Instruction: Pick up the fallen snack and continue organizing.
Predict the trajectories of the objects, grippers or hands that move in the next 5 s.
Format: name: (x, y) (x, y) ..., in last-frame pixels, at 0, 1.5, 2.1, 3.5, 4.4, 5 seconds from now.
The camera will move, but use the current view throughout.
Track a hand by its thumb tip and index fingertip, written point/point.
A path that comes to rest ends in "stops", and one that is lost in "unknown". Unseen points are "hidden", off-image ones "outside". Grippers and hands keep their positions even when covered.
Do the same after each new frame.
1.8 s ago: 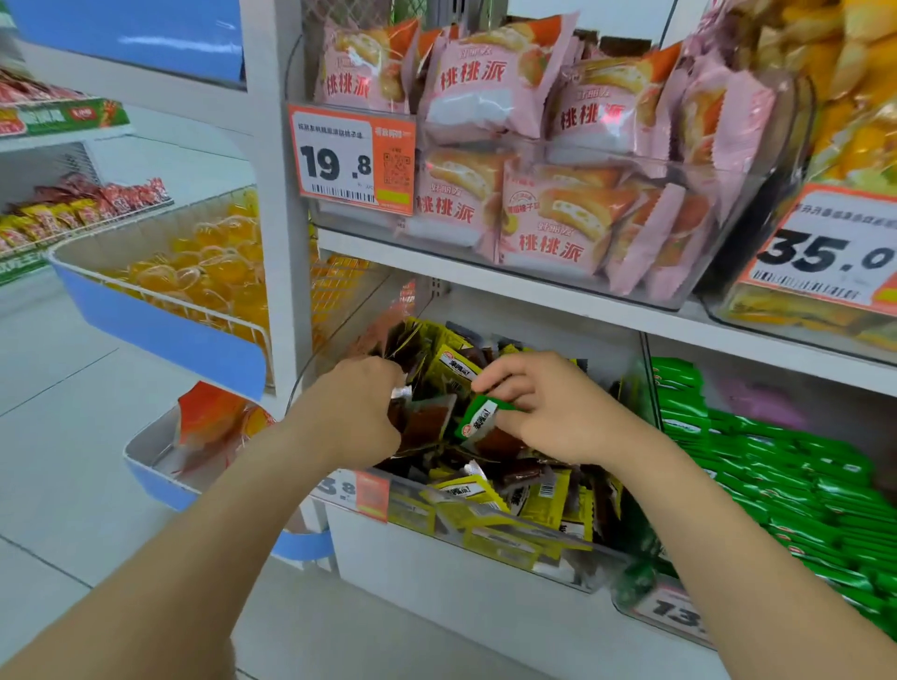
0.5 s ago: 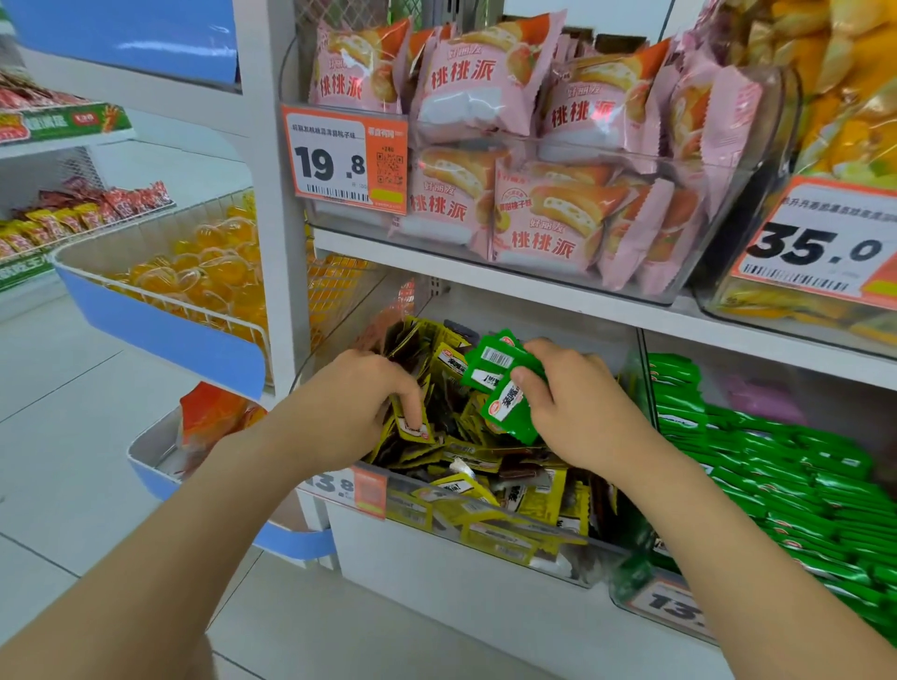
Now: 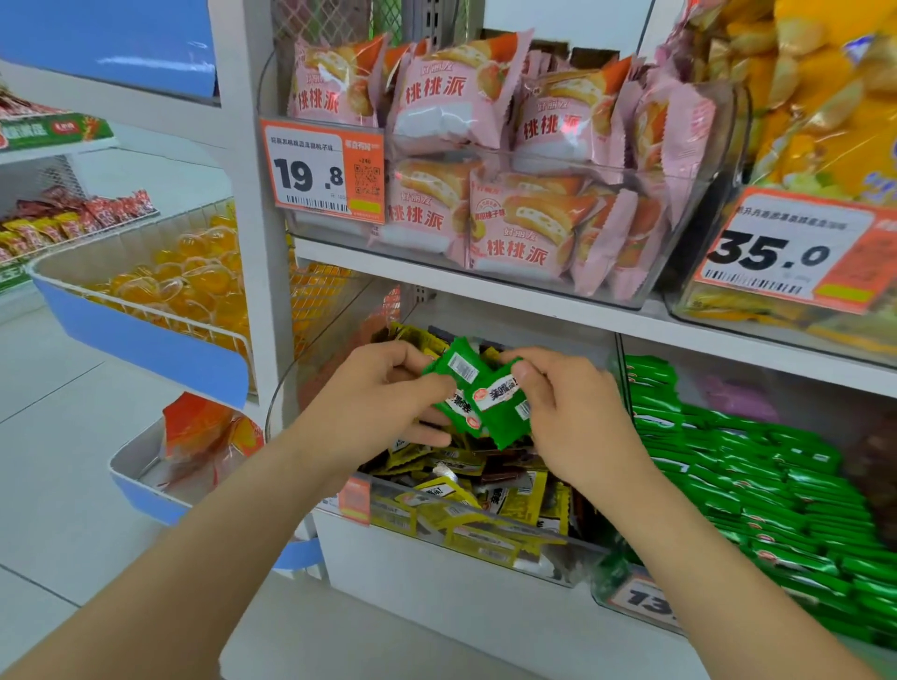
bunch of green snack packets: (484, 394) (664, 534) hidden hidden hidden hidden
green snack packet: hidden hidden hidden hidden (456, 416) (511, 377)
left hand: (453, 383)/(444, 388) (582, 480)/(600, 483) (583, 499)/(541, 426) (450, 428)/(427, 429) (433, 398)/(431, 394) (487, 372)/(493, 360)
right hand: (521, 363)/(501, 365) (677, 547)/(681, 521) (577, 434)/(569, 397) (518, 469)/(458, 435) (539, 452)/(495, 462) (522, 373)/(508, 350)

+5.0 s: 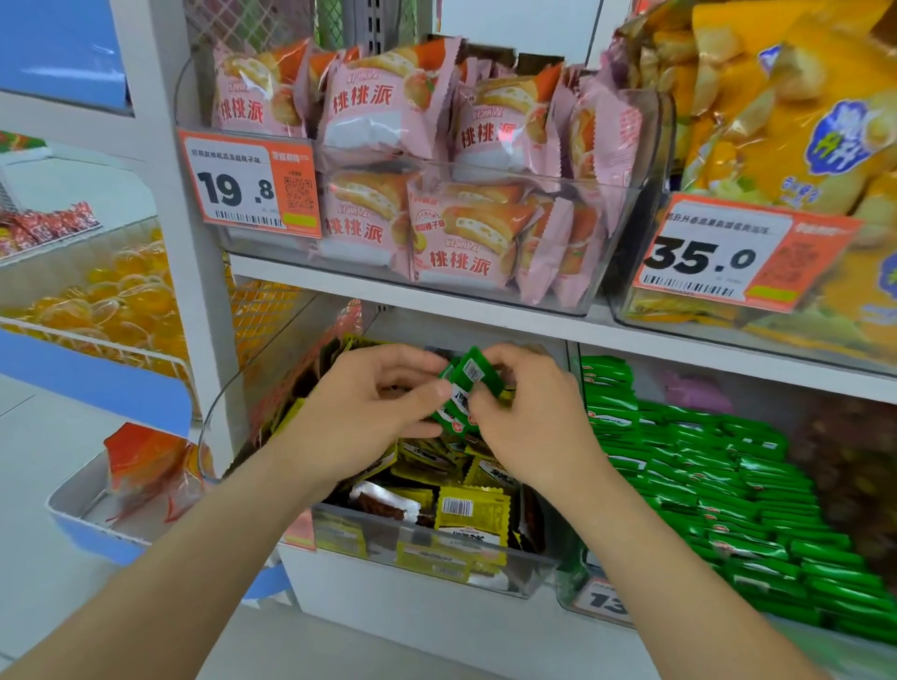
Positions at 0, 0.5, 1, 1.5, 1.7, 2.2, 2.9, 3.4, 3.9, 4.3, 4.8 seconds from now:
green snack packet: (465, 388) (575, 449) (652, 555) hidden hidden hidden hidden hidden hidden hidden hidden
left hand: (440, 385)/(446, 372) (531, 412)/(545, 394) (599, 502)/(626, 487) (484, 446)/(510, 415) (439, 472)/(460, 419) (449, 420)/(462, 386) (347, 391)/(375, 387) (419, 481)/(367, 366) (417, 494)/(397, 360) (421, 449)/(414, 350) (396, 452)/(389, 410)
right hand: (477, 383)/(463, 361) (578, 447)/(571, 445) (665, 564)/(655, 550) (639, 490)/(630, 493) (597, 443)/(566, 428) (474, 459)/(512, 398) (461, 440)/(473, 372) (435, 356)/(506, 401) (361, 385)/(429, 350) (408, 369)/(391, 388) (454, 428)/(481, 388)

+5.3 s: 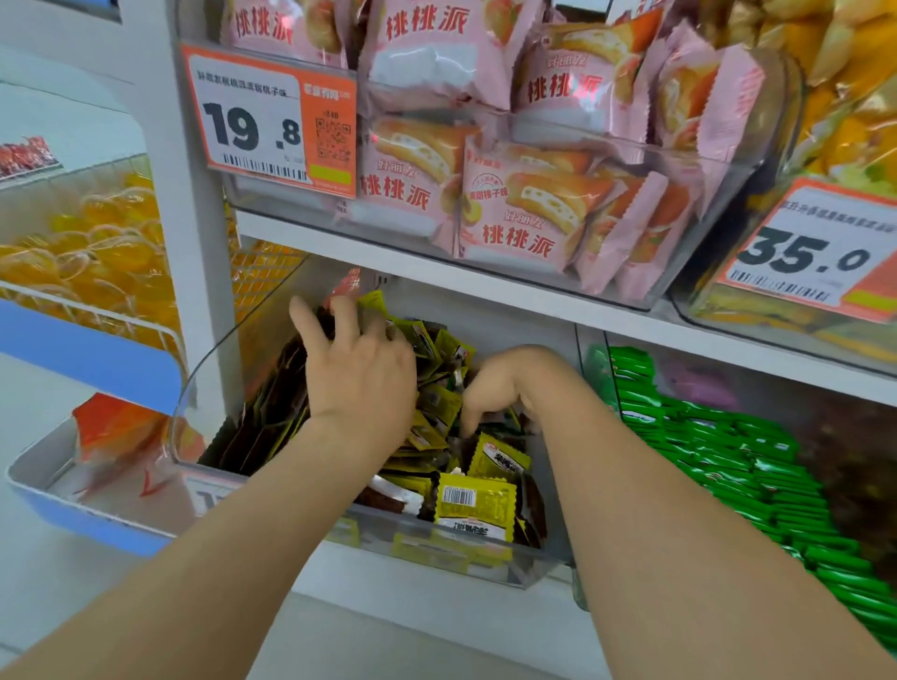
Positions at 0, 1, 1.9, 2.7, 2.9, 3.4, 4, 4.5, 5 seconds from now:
bunch of green snack packets: hidden hidden (444, 385) (487, 391) (477, 378) (584, 393) (573, 397) (556, 390) (484, 437)
green snack packet: hidden hidden hidden hidden hidden hidden (455, 428) (438, 451) hidden
left hand: (399, 377)/(384, 356) (406, 407)/(424, 391) (393, 378)/(391, 355) (393, 380)/(398, 378) (428, 348)/(454, 346) (497, 510)/(517, 400) (427, 443)/(471, 428) (428, 457)/(459, 409) (448, 415)/(450, 398)
right hand: (463, 432)/(483, 415) (442, 471)/(452, 420) (437, 435)/(420, 358) (508, 387)/(504, 399) (499, 396)/(505, 375) (586, 400)/(576, 373) (575, 409)/(564, 371) (564, 404)/(559, 356) (496, 442)/(481, 402)

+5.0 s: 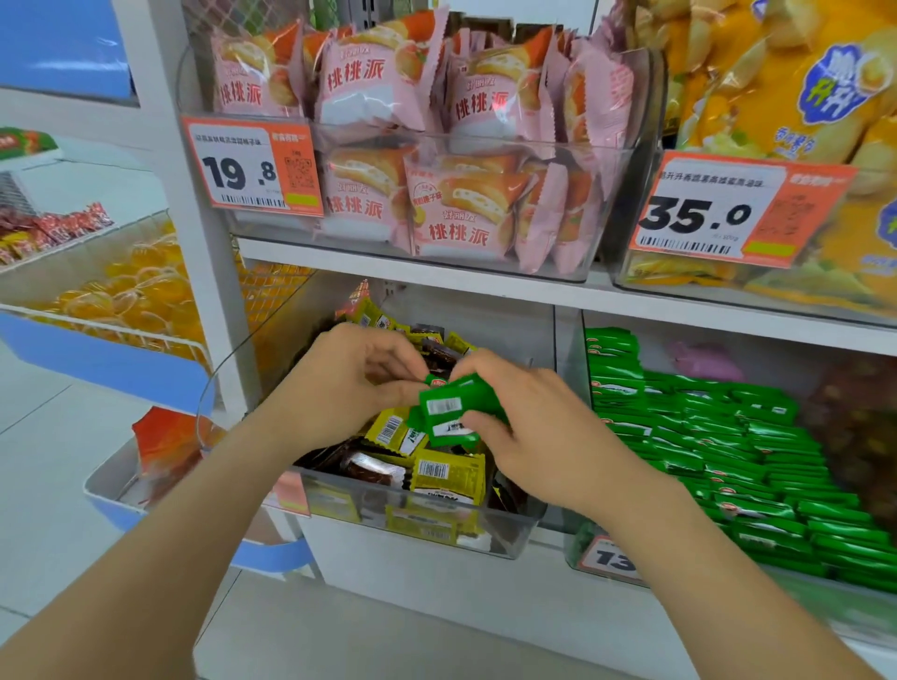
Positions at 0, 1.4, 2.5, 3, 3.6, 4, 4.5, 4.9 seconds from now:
bunch of green snack packets: (457, 409) (535, 383) (710, 495) (653, 506) hidden hidden hidden hidden
clear bin of green snacks: (722, 477) (722, 477) (722, 477) (722, 477) (722, 477) (722, 477) (722, 477) (700, 485)
left hand: (426, 394)/(427, 378) (506, 414)/(512, 350) (655, 505)/(662, 446) (619, 478)/(635, 467) (645, 539)/(616, 457) (680, 510)/(690, 460) (720, 525)/(661, 438) (718, 587)/(691, 564)
right hand: (466, 412)/(449, 378) (554, 377)/(554, 340) (715, 500)/(707, 472) (645, 511)/(632, 472) (655, 519)/(661, 544) (734, 448)/(716, 406) (677, 463)/(690, 417) (797, 630)/(775, 600)

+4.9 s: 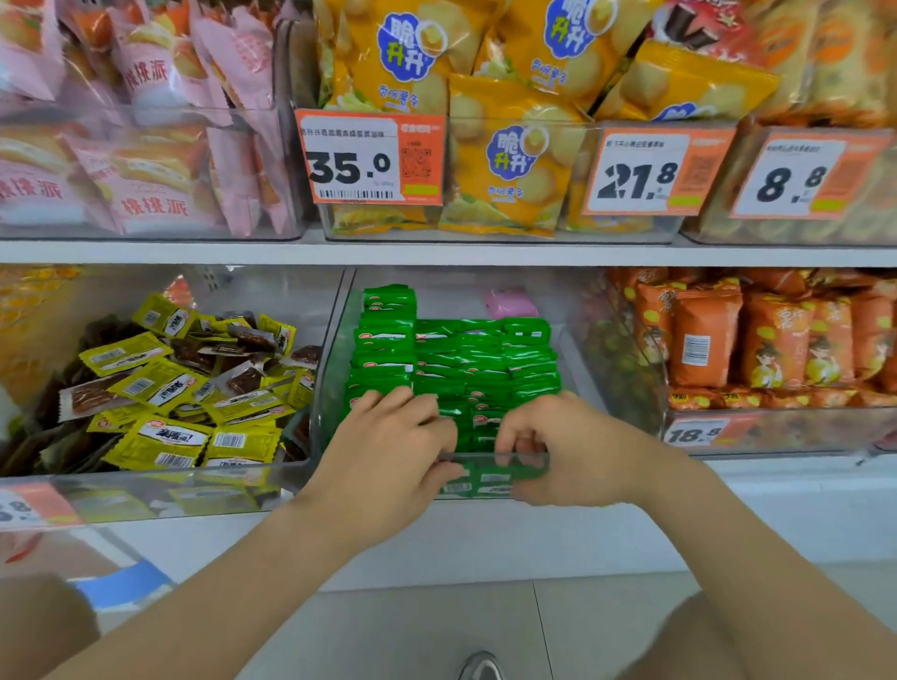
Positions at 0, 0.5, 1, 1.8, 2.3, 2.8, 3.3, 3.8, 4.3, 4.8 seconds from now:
clear bin of green snacks: (455, 400) (480, 377) (492, 371) stops
clear bin of yellow-brown snacks: (161, 407) (161, 407) (161, 407) (161, 407) (166, 409) (207, 383) (202, 388) stops
left hand: (462, 475)/(440, 463) (483, 427)/(465, 419) (347, 364)/(326, 318) (235, 433)/(257, 400) (90, 492)/(91, 474) (144, 465)/(164, 429) (161, 365)/(148, 342) (175, 354)/(222, 322) (237, 349)/(243, 323) (212, 399)/(192, 353)
right hand: (519, 490)/(504, 473) (536, 428)/(531, 412) (448, 357)/(455, 323) (427, 384)/(428, 363) (202, 471)/(216, 465) (239, 433)/(267, 419) (152, 386)/(160, 333) (210, 363)/(249, 363) (219, 376)/(243, 333) (196, 392)/(240, 338)

